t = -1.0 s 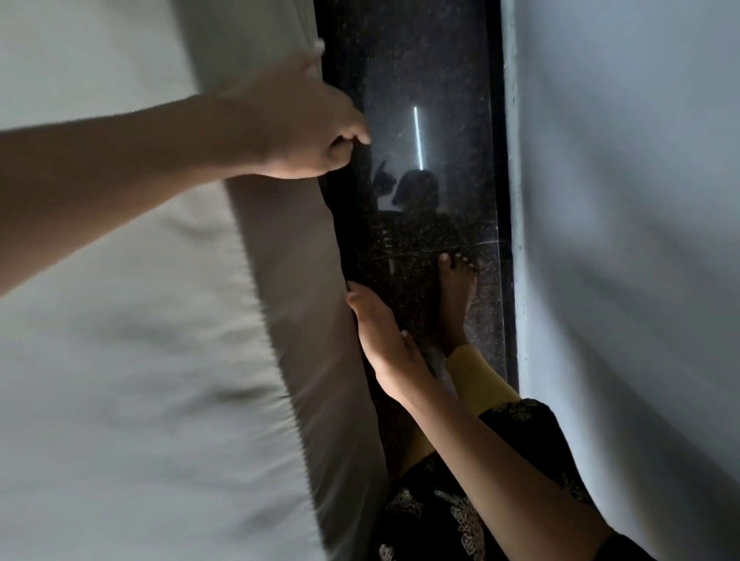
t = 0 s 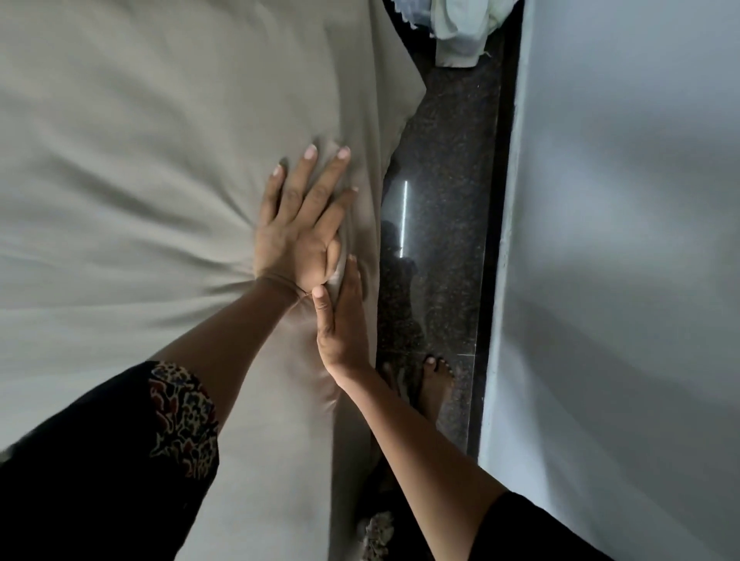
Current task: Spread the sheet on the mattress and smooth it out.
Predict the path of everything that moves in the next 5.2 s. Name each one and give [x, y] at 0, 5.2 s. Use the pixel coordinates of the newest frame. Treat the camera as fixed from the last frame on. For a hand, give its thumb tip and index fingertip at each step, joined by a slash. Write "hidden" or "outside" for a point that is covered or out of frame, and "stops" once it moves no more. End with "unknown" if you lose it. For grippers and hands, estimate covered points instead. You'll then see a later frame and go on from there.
beige bed sheet: [185, 231] [245, 246]
right hand: [320, 278]/[347, 263] [359, 284]/[364, 277]

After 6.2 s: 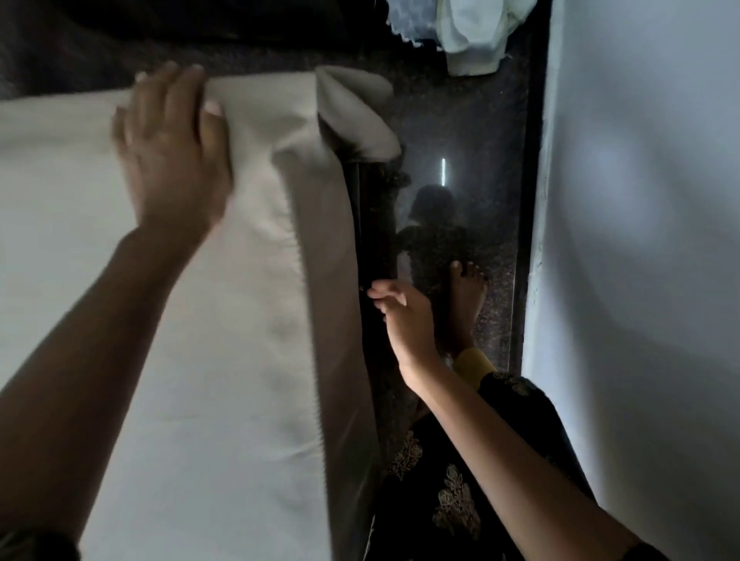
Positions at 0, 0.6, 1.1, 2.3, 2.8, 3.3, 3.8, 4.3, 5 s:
beige bed sheet: [208, 335] [201, 321] outside hidden hidden [162, 281] [133, 277] [130, 277] [148, 270]
left hand: [200, 98]/[189, 71] [214, 40]/[221, 108] [204, 21]/[224, 93] unknown
right hand: [384, 301]/[369, 286] [242, 38]/[269, 83] [245, 39]/[278, 71] unknown

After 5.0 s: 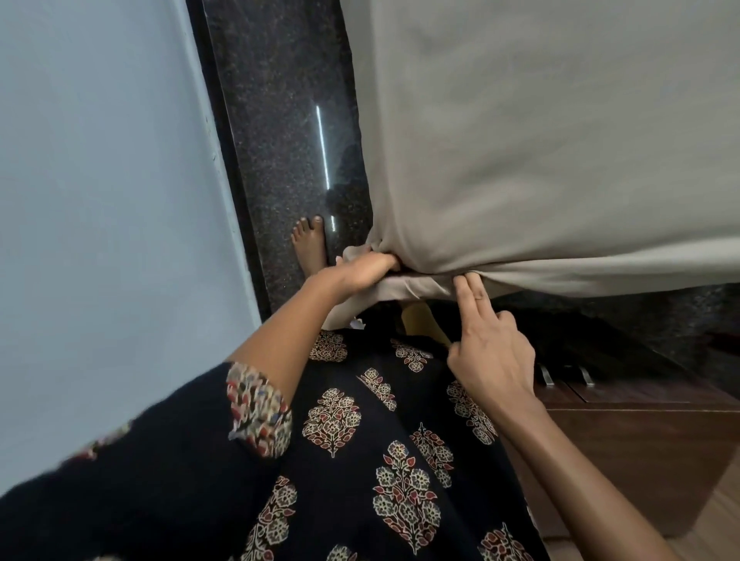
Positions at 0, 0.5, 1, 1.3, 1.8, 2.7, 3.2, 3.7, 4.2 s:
beige bed sheet: [543, 145] [553, 157] [546, 153] [540, 157] [527, 142] [552, 143] [547, 142] [517, 119] [517, 104]
left hand: [399, 265]/[395, 259] [409, 307]/[411, 283] [396, 268]/[402, 279] [374, 287]/[382, 276] [400, 262]/[373, 260] [402, 286]/[407, 267] [351, 262]/[363, 246] [333, 286]/[339, 273] [369, 256]/[368, 263]
right hand: [460, 337]/[463, 270] [454, 291]/[454, 276] [440, 326]/[429, 268] [428, 321]/[429, 268] [422, 309]/[419, 261] [567, 305]/[554, 290] [581, 302]/[551, 323] [376, 290]/[395, 309] [339, 185]/[340, 198]

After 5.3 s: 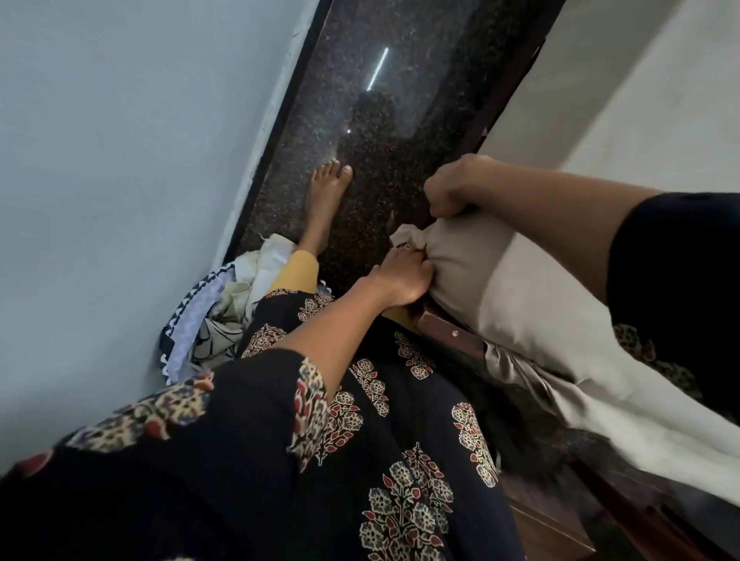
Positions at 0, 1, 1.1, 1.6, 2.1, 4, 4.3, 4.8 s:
beige bed sheet: [601, 278] [568, 289] [572, 291] [583, 285] [576, 291] [581, 283] [619, 242] [638, 263]
left hand: [426, 259]/[424, 257] [356, 219]/[342, 214] [351, 222]/[355, 209] [419, 247]/[422, 240] [394, 200]/[390, 192] [434, 264]/[425, 249] [408, 282]/[425, 274] [407, 257]/[419, 248]
right hand: [437, 203]/[437, 194] [427, 211]/[431, 200] [428, 212]/[434, 202] [428, 213]/[432, 193] [433, 205]/[434, 184] [431, 196]/[446, 202] [404, 178]/[386, 178] [477, 347]/[461, 345]

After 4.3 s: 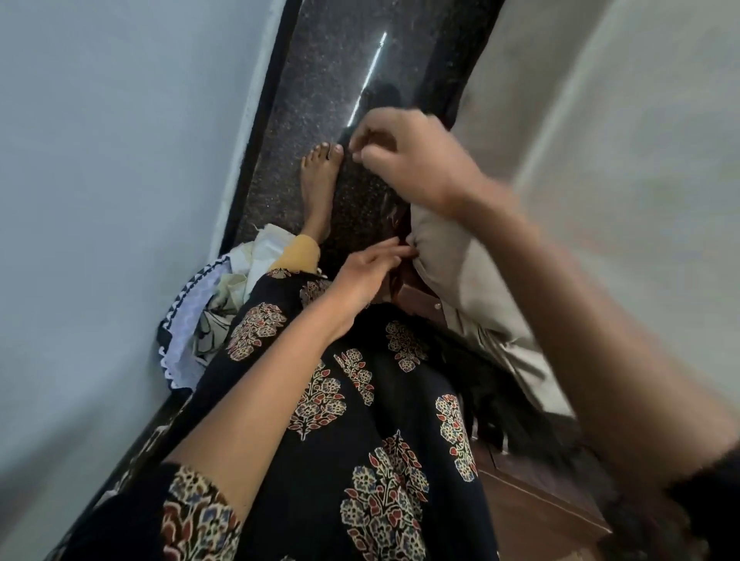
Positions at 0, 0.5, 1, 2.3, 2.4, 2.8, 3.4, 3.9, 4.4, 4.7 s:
beige bed sheet: [607, 197] [626, 217] [626, 162] [599, 138] [599, 134] [718, 215] outside outside [714, 234] [703, 228]
left hand: [391, 259]/[410, 250] [391, 234]/[405, 225] [395, 208]/[397, 209] [409, 201]/[403, 203] [412, 212]/[418, 210] [404, 261]/[405, 262] [434, 294]/[439, 306] [422, 332]/[437, 293] [419, 239]/[413, 247] [395, 238]/[413, 232]
right hand: [369, 143]/[353, 147] [457, 318]/[444, 318] [422, 245]/[403, 252] [417, 176]/[411, 163] [418, 177]/[414, 161] [428, 220]/[398, 206] [469, 340]/[478, 341] [537, 358]/[549, 364] [603, 387]/[626, 402] [578, 404]/[589, 415]

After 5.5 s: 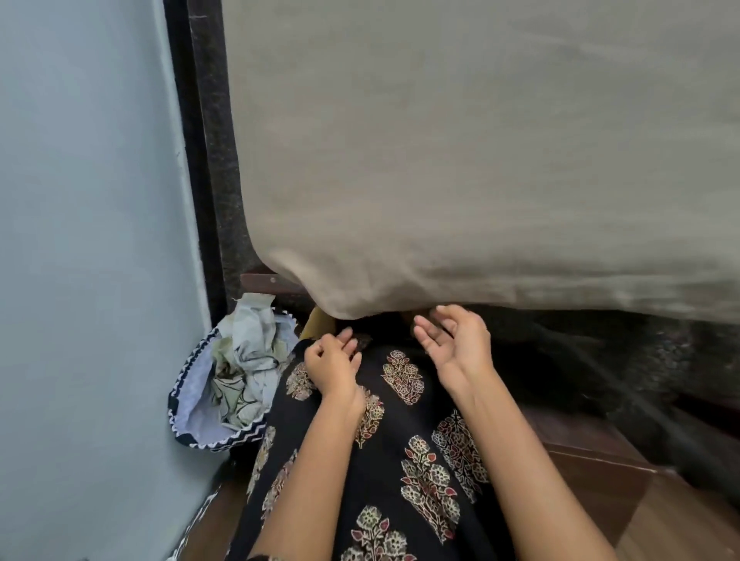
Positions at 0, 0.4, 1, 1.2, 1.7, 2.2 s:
beige bed sheet: [486, 156] [472, 156] [453, 158] [453, 158] [455, 151] [457, 159]
left hand: [330, 336]/[335, 331] [361, 306]/[354, 303] [344, 320]/[355, 310] [354, 327]/[353, 303] [351, 327]/[352, 308] [342, 317]/[355, 296]
right hand: [435, 309]/[442, 304] [424, 302]/[429, 298] [423, 303]/[406, 283] [405, 320]/[404, 290] [407, 336]/[405, 305] [360, 305]/[383, 298]

